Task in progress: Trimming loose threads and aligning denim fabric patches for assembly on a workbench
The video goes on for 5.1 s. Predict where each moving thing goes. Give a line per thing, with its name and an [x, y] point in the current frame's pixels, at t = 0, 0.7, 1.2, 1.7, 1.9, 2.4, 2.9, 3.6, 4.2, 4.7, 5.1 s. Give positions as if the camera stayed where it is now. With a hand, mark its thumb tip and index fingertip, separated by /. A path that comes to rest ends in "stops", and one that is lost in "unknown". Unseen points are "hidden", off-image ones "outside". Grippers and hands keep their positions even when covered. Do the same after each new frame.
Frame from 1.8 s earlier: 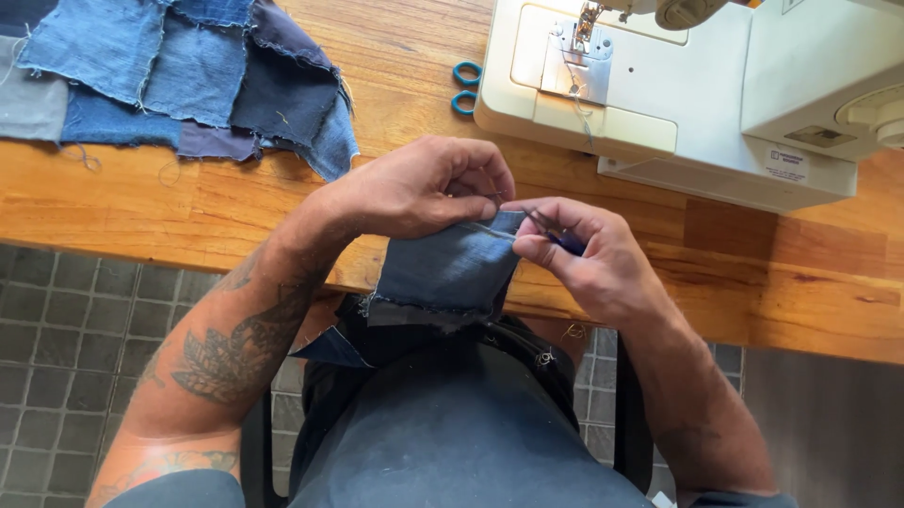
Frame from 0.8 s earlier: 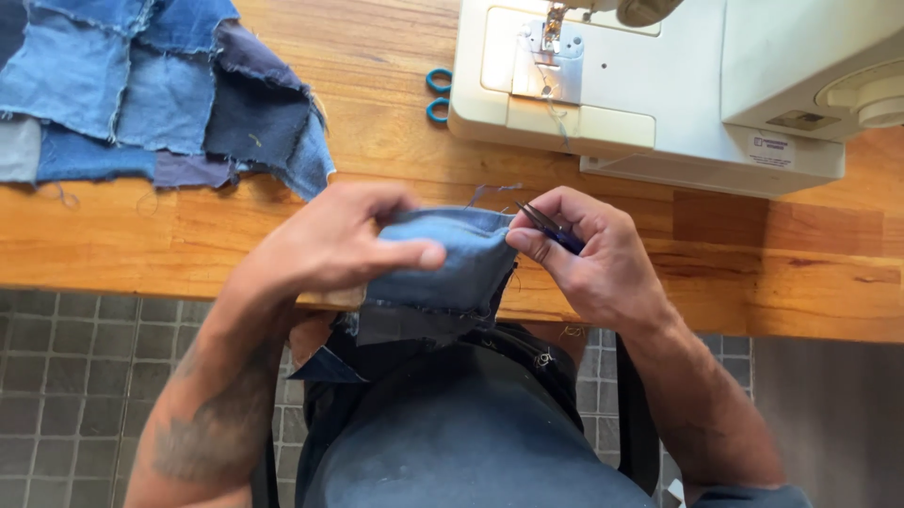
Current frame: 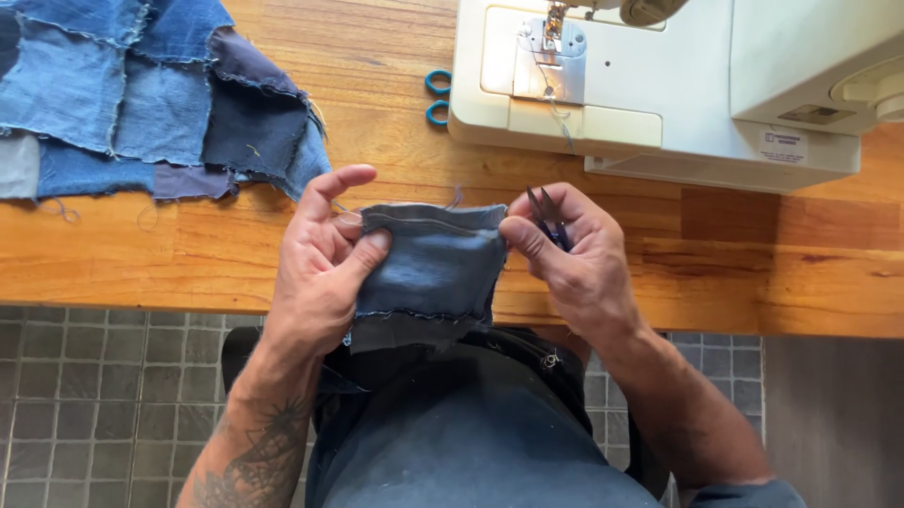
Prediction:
long denim patchwork strip: [428, 289] [415, 295] [361, 355] [417, 449] [426, 445] [434, 314] [436, 294] [445, 292] [449, 307] stops
blue-handled thread snips: [551, 223] [581, 225] [628, 229] [815, 285] [856, 285] [575, 221] [551, 231] [554, 239] [553, 249] [550, 248] [544, 252]
left hand: [381, 235]/[363, 183] [338, 239]/[240, 116] [254, 158]/[213, 63] [252, 345]/[202, 223] [230, 322]/[178, 189] [399, 248]/[389, 192] [416, 227]/[411, 214] [471, 250]/[471, 210] [488, 266]/[485, 256] [474, 250]/[479, 256] [467, 268]/[471, 269]
right hand: [503, 219]/[509, 209] [508, 275]/[529, 235] [501, 225]/[545, 221] [604, 285]/[683, 233] [601, 317]/[659, 242] [507, 232]/[514, 218] [502, 225]/[505, 229] [489, 242]/[499, 229] [503, 257]/[512, 262] [496, 253]/[504, 251] [492, 254]/[502, 250]

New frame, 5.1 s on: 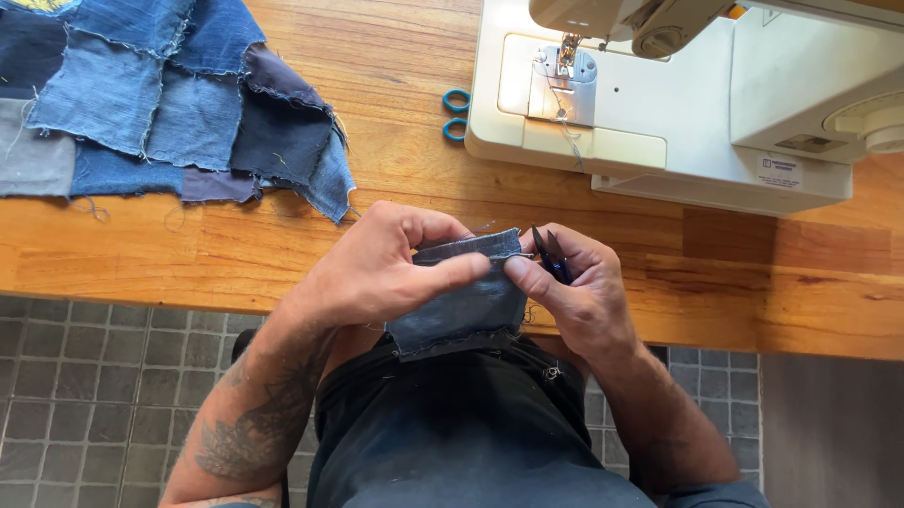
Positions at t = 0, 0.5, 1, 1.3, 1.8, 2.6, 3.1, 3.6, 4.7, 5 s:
long denim patchwork strip: [456, 310] [452, 308] [453, 303] [453, 304] [437, 313] [448, 311] [443, 280] [441, 296] [489, 292] [445, 317]
blue-handled thread snips: [552, 260] [532, 344] [530, 344] [541, 337] [491, 368] [554, 267] [490, 376] [495, 387] outside [875, 310]
left hand: [482, 271]/[484, 272] [483, 274]/[486, 256] [485, 273]/[486, 255] [488, 275]/[488, 258] [452, 272]/[451, 275] [439, 277]/[451, 235] [450, 291]/[430, 271] [445, 340]/[452, 324] [64, 194]/[109, 208] [183, 282]/[171, 304]
right hand: [503, 260]/[513, 256] [509, 303]/[508, 292] [525, 326]/[507, 302] [510, 295]/[514, 284] [479, 335]/[477, 313] [502, 260]/[500, 266] [433, 384]/[476, 353] [437, 420]/[474, 364] [897, 255]/[842, 223] [826, 314]/[804, 299]

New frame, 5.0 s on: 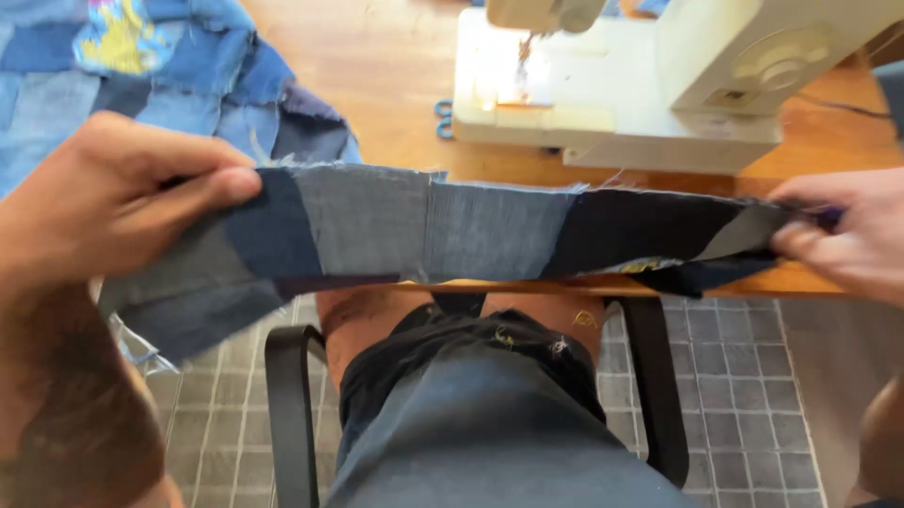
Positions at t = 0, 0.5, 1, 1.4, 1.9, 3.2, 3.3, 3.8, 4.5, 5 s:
long denim patchwork strip: [445, 240] [500, 228] [480, 228] [475, 220] [473, 236] [479, 230] [475, 234] [476, 222] [467, 228] [440, 189]
blue-handled thread snips: [819, 216] hidden hidden hidden [486, 228] [513, 189] [503, 194] [493, 248] [597, 269] [606, 177]
left hand: [249, 184]/[238, 210] [367, 189]/[361, 162] [351, 224]/[322, 170] [334, 212]/[314, 188] [403, 231]/[388, 208] [403, 242]/[401, 223] [400, 228]/[394, 207] [403, 276]/[409, 243] [302, 266]/[318, 244] [363, 213]/[346, 201]
right hand: [781, 229]/[760, 220] [719, 183]/[710, 172] [676, 253]/[679, 214] [660, 209]/[663, 185] [469, 241]/[476, 205] [503, 163]/[490, 134] [487, 168]/[488, 141] [471, 248]/[468, 221] [613, 276]/[574, 242] [572, 203]/[597, 153]

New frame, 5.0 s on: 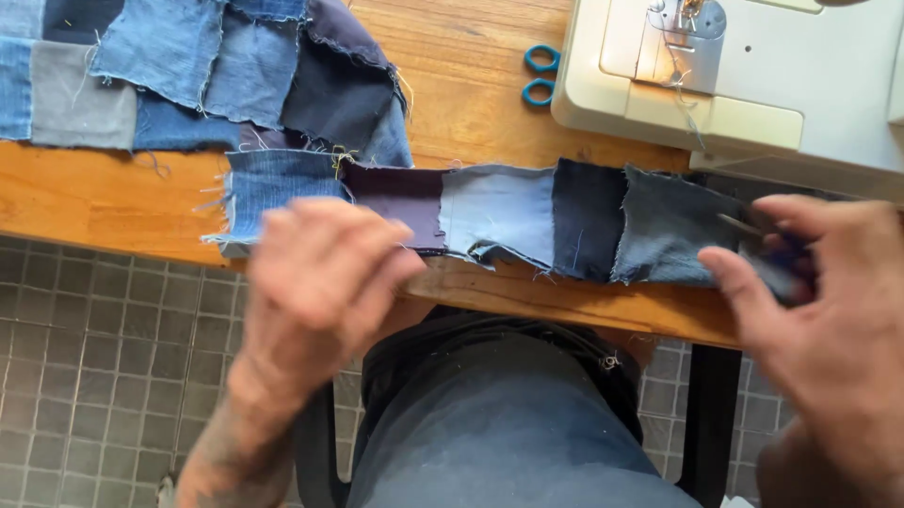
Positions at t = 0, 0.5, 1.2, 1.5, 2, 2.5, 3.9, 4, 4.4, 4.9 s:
long denim patchwork strip: [530, 223] [528, 226] [520, 227] [526, 232] [533, 229] [533, 229] [506, 238] [507, 237] [495, 243] [496, 240]
blue-handled thread snips: [774, 243] [540, 315] [501, 320] [496, 300] [489, 291] [483, 288] [474, 291] [475, 290] [481, 280] [477, 281]
left hand: [421, 257]/[400, 234] [435, 277]/[446, 282] [430, 287]/[450, 282] [430, 288]/[447, 286] [432, 286]/[448, 287] [434, 286]/[449, 287] [421, 292]/[438, 295] [421, 292]/[438, 295] [416, 298]/[443, 290] [430, 296]/[440, 289]
right hand: [708, 264]/[768, 200] [523, 272]/[501, 265] [497, 341]/[488, 289] [493, 312]/[498, 290] [488, 298]/[490, 290] [486, 294]/[487, 293] [477, 300]/[483, 299] [478, 299]/[484, 300] [485, 284]/[490, 305] [482, 285]/[480, 291]

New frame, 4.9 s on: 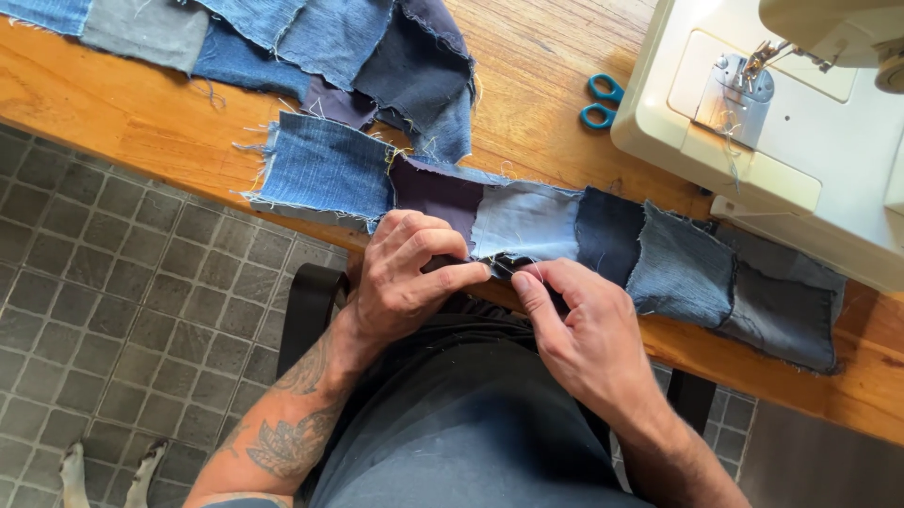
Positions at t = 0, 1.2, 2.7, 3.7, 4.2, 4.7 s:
long denim patchwork strip: [554, 233] [558, 223] [574, 226] [623, 294] [638, 293] [639, 277]
blue-handled thread snips: [514, 272] [558, 269] [597, 276] [697, 301] [728, 310] [724, 270]
left hand: [482, 274]/[485, 271] [469, 274]/[487, 278] [483, 241]/[492, 236] [587, 293]/[574, 289] [558, 270]/[571, 271] [577, 271]/[596, 295]
right hand: [521, 276]/[514, 283] [534, 263]/[539, 251] [582, 268]/[574, 257] [663, 305]/[620, 294] [677, 288]/[660, 267] [686, 236]/[671, 233]

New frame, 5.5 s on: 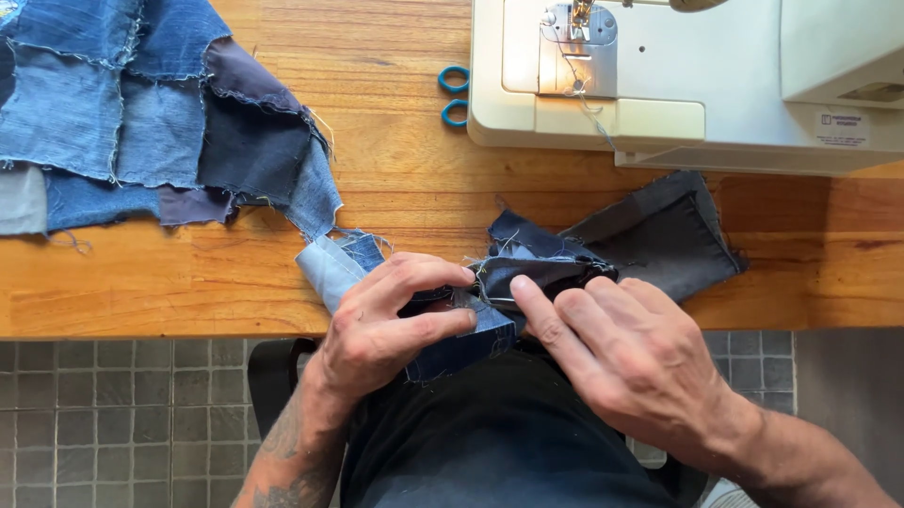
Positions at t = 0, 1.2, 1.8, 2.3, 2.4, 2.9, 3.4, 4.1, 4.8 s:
long denim patchwork strip: [516, 275] [493, 316] [488, 279] [506, 299] [512, 289] [499, 283] [495, 286] [477, 283] [507, 273]
blue-handled thread snips: hidden [536, 246] [538, 291] [555, 290] hidden hidden hidden [531, 284] [573, 228]
left hand: [452, 310]/[470, 320] [442, 329]/[462, 323] [464, 299]/[439, 290] [482, 295]/[473, 301] [484, 295]/[477, 297] [477, 307]/[470, 302] [470, 312]/[470, 306] [475, 312]/[464, 317] [479, 297]/[482, 310]
right hand: [528, 323]/[518, 277] [478, 260]/[476, 263] [500, 287]/[500, 287] [546, 295]/[527, 260] [567, 356]/[528, 348] [503, 331]/[510, 354] [496, 320]/[512, 352] [479, 286]/[480, 276] [533, 233]/[530, 228]

